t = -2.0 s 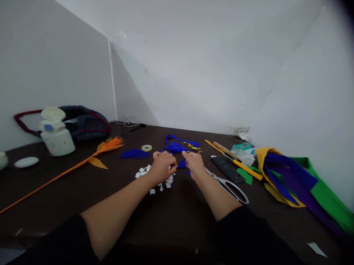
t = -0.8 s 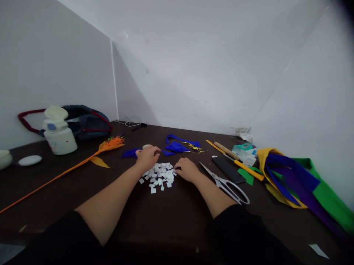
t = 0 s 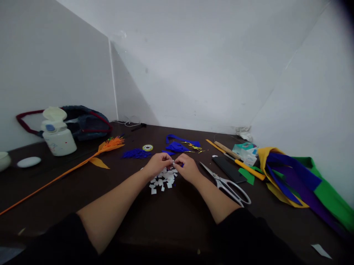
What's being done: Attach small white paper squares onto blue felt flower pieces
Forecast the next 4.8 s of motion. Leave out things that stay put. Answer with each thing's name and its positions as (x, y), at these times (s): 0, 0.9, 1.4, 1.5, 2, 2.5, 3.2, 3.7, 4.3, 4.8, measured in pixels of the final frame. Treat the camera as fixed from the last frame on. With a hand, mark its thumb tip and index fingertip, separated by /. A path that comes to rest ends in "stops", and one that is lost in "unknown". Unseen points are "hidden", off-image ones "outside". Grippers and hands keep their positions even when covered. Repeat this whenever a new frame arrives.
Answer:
left hand: (173, 161)/(173, 163) (174, 163)/(172, 163) (171, 164)/(172, 160) (173, 164)/(174, 161) (173, 163)/(176, 161) (175, 159)/(174, 159) (172, 161)/(172, 159) (175, 160)/(174, 160) (173, 158)/(171, 152) (178, 163)/(177, 154)
right hand: (175, 164)/(175, 166) (175, 162)/(175, 163) (178, 161)/(177, 162) (177, 161)/(177, 163) (176, 161)/(176, 163) (175, 161)/(176, 160) (176, 161)/(175, 161) (177, 162)/(176, 162) (172, 162)/(169, 156) (179, 160)/(175, 160)

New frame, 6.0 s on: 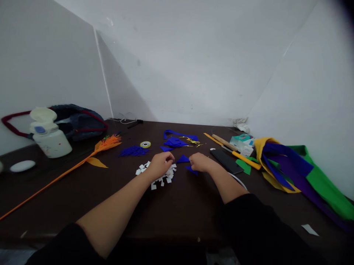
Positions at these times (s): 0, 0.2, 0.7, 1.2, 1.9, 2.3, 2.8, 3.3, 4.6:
small blue felt triangle: (192, 169) (190, 168) (188, 170) (177, 157) (176, 153) (177, 158) (174, 154) (165, 153) (167, 162)
left hand: (172, 161)/(175, 162) (173, 162)/(176, 163) (171, 162)/(173, 163) (177, 158)/(174, 158) (173, 154)/(175, 149) (173, 156)/(173, 150) (171, 150)/(174, 157) (167, 151)/(167, 152) (169, 158)/(168, 161)
right hand: (195, 166)/(193, 167) (195, 163)/(194, 164) (191, 169)/(191, 169) (178, 158)/(176, 159) (181, 152)/(181, 150) (179, 158)/(179, 157) (181, 159)/(174, 156) (182, 151)/(181, 154) (176, 174)/(175, 174)

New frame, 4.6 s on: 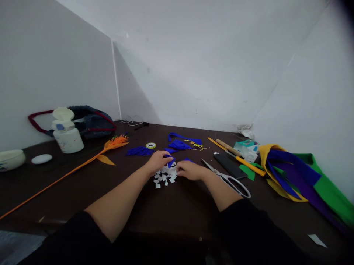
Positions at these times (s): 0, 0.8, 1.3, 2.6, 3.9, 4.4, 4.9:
small blue felt triangle: (171, 162) (173, 161) (174, 161) (176, 155) stops
small white paper square: (176, 172) (179, 155) (180, 152) (178, 151) (177, 153) (179, 152) (176, 153)
left hand: (173, 158)/(172, 161) (176, 158)/(177, 160) (177, 157)/(178, 158) (177, 153)/(180, 152) (178, 155)/(178, 156) stops
right hand: (179, 174)/(178, 174) (180, 157)/(179, 156) (181, 155)/(180, 154) (181, 153)/(179, 151) (182, 155)/(178, 155) (183, 152)/(180, 151) (179, 154)/(177, 154)

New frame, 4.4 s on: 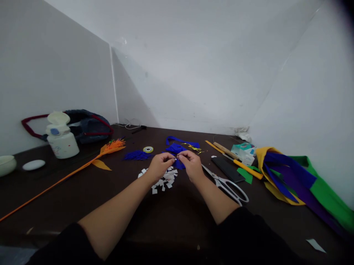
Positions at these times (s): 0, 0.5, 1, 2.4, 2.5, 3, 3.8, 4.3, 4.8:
right hand: (180, 157)/(178, 156) (177, 159)/(174, 159) (177, 160)/(173, 158) (177, 165)/(176, 164) (177, 165)/(176, 164) (178, 161)/(176, 159) (176, 161)/(172, 160) stops

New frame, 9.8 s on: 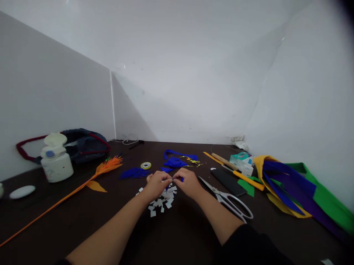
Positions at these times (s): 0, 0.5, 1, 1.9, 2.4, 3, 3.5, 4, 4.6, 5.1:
small blue felt triangle: (173, 180) (170, 181) (171, 172) (175, 177) (175, 176) (176, 176) (176, 177) (174, 173) (176, 176) (176, 178)
right hand: (176, 179)/(173, 181) (177, 177)/(175, 177) (173, 174)/(171, 171) (177, 168)/(178, 174) (175, 172)/(176, 174) (181, 165)/(176, 170) (176, 170)/(178, 174) (177, 170)/(175, 173) (178, 167)/(176, 173) (175, 170)/(182, 177)

